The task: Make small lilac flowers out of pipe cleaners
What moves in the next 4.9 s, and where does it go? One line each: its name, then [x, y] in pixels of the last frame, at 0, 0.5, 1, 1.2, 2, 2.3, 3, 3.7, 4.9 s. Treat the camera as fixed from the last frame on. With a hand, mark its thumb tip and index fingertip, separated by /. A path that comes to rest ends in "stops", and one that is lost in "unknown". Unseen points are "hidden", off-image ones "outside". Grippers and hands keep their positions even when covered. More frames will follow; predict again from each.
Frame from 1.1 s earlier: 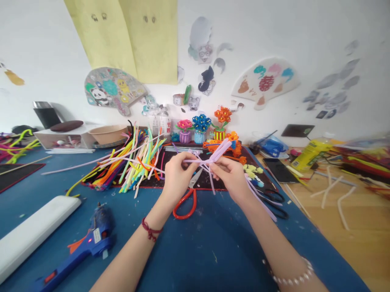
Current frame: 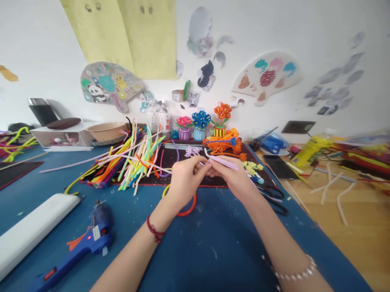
left hand: [210, 165]/[209, 167] [203, 160]/[202, 162] [208, 163]/[208, 167] [207, 163]/[208, 169] [208, 166]/[205, 164] [207, 163]/[207, 162] [205, 162]/[202, 163] [210, 162]/[207, 154] [202, 160]/[206, 162]
right hand: [209, 162]/[207, 163] [209, 163]/[210, 174] [207, 164]/[210, 176] [205, 164]/[209, 178] [208, 166]/[205, 164] [208, 165]/[204, 165] [214, 159]/[214, 162] [218, 160]/[210, 159] [205, 167]/[203, 163]

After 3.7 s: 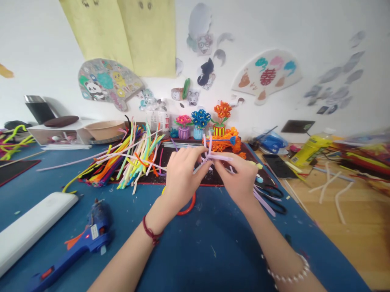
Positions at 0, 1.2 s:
left hand: [209, 161]/[207, 152] [202, 158]/[205, 161]
right hand: [218, 159]/[209, 157] [204, 166]/[202, 162]

